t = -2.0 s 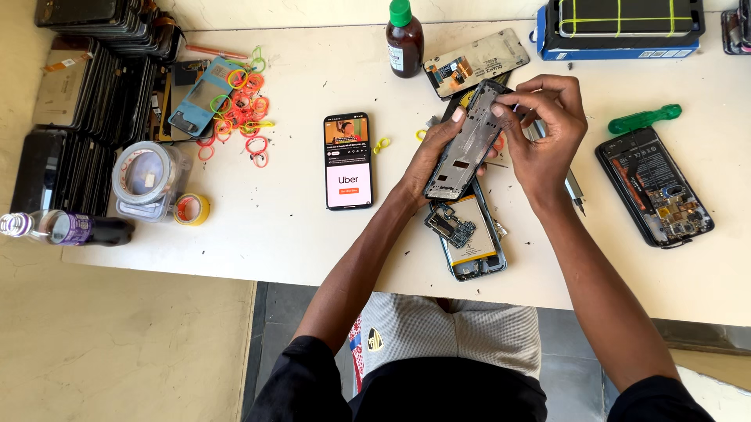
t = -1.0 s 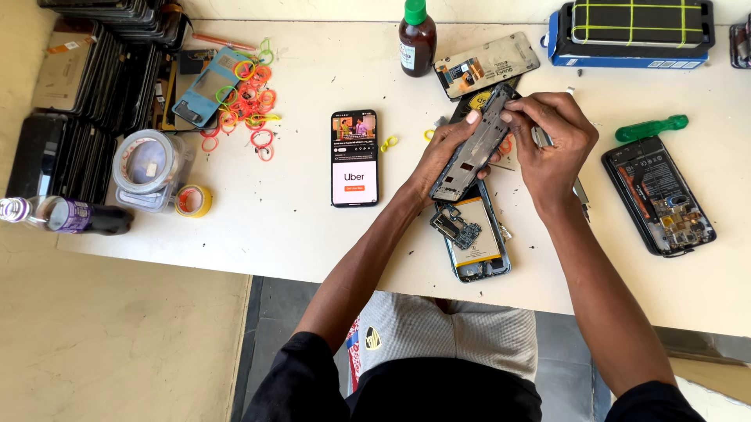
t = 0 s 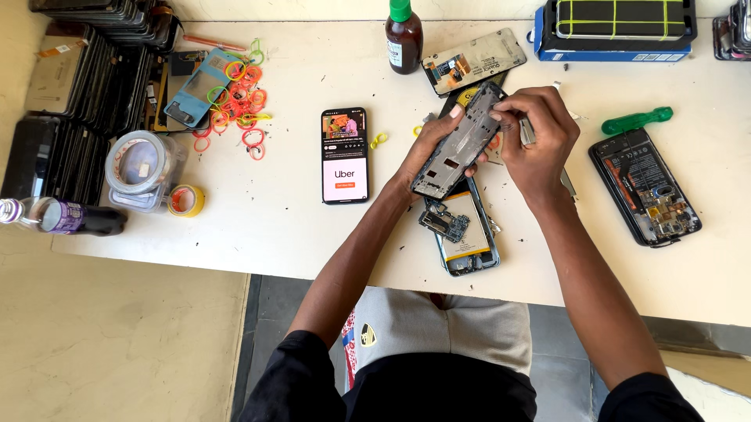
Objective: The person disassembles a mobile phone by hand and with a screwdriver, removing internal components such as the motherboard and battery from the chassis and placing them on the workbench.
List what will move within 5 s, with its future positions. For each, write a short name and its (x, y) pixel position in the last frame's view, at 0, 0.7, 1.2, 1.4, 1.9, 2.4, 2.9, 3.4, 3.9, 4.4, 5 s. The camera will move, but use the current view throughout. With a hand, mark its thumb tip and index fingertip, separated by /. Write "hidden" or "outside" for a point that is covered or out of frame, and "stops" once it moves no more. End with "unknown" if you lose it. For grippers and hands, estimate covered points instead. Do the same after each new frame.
gray metal phone chassis: (461, 142) (457, 140) (460, 137) (461, 134) (447, 119) (456, 125) (452, 120) (451, 130) stops
left hand: (455, 105)/(485, 127) (455, 109)/(483, 132) (454, 103)/(484, 126) (450, 101)/(478, 122) (418, 87)/(467, 86) (437, 94)/(469, 112) (425, 88)/(475, 102) (427, 94)/(478, 86) (430, 94)/(475, 107) (429, 95)/(476, 106) (427, 93)/(478, 99)
right hand: (500, 106)/(502, 104) (499, 107)/(500, 103) (493, 114)/(500, 106) (486, 117)/(498, 109) (494, 131)/(501, 128) (470, 122)/(474, 117) (485, 117)/(491, 110) (571, 96)/(563, 79) (480, 117)/(484, 113) (489, 112)/(495, 103) (519, 95)/(523, 100)

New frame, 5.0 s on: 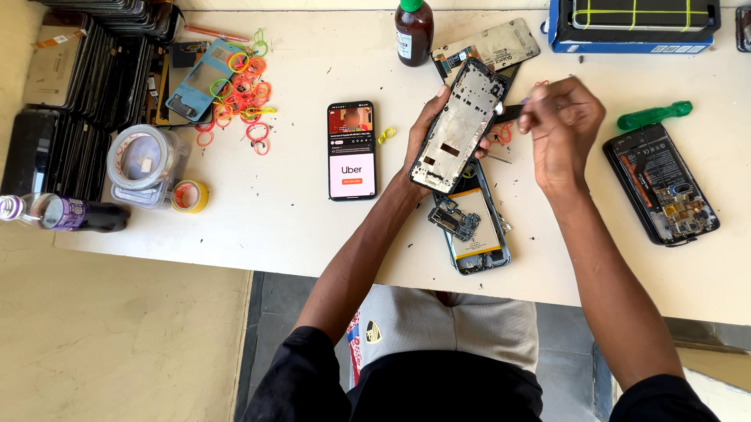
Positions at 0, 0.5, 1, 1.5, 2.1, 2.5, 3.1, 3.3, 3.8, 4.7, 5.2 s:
gray metal phone chassis: (459, 127) (459, 127) (459, 130) (460, 126) (456, 121) (454, 119) (453, 119) (462, 114) (474, 136) (476, 143) (477, 154)
left hand: (439, 88)/(492, 95) (439, 89)/(485, 103) (441, 91)/(485, 103) (440, 88)/(490, 107) (431, 82)/(484, 85) (425, 84)/(477, 80) (423, 86)/(478, 76) (424, 90)/(469, 68) (380, 86)/(454, 68) (485, 120)/(488, 74) (495, 131)/(494, 90)
right hand: (535, 90)/(539, 96) (488, 116)/(493, 110) (494, 121)/(490, 114) (512, 122)/(499, 118) (513, 121)/(508, 125) (519, 111)/(514, 123) (544, 85)/(561, 93) (540, 84)/(538, 94) (522, 102)/(509, 98) (537, 95)/(531, 93) (503, 106)/(506, 96)

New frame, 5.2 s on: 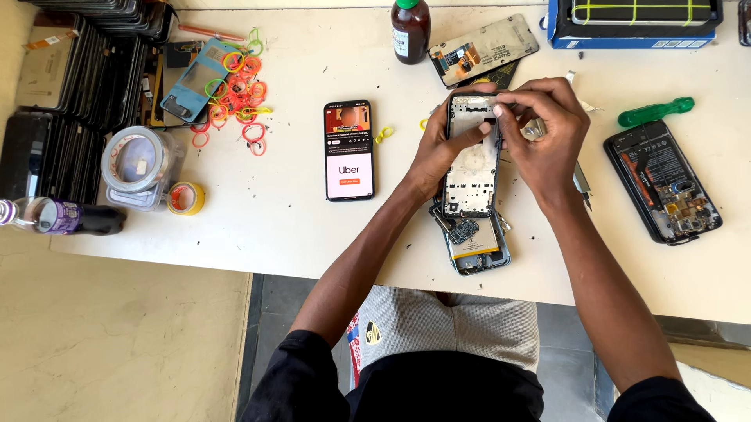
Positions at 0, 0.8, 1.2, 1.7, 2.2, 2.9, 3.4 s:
left hand: (490, 131)/(489, 89) (481, 138)/(484, 88) (478, 141)/(484, 88) (485, 138)/(487, 90) (485, 138)/(489, 87) (453, 93)/(498, 88) (461, 95)/(500, 103)
right hand: (498, 106)/(501, 96) (489, 110)/(493, 97) (491, 111)/(490, 99) (500, 113)/(498, 108) (498, 109)/(497, 98) (497, 115)/(501, 109) (501, 123)/(510, 113)

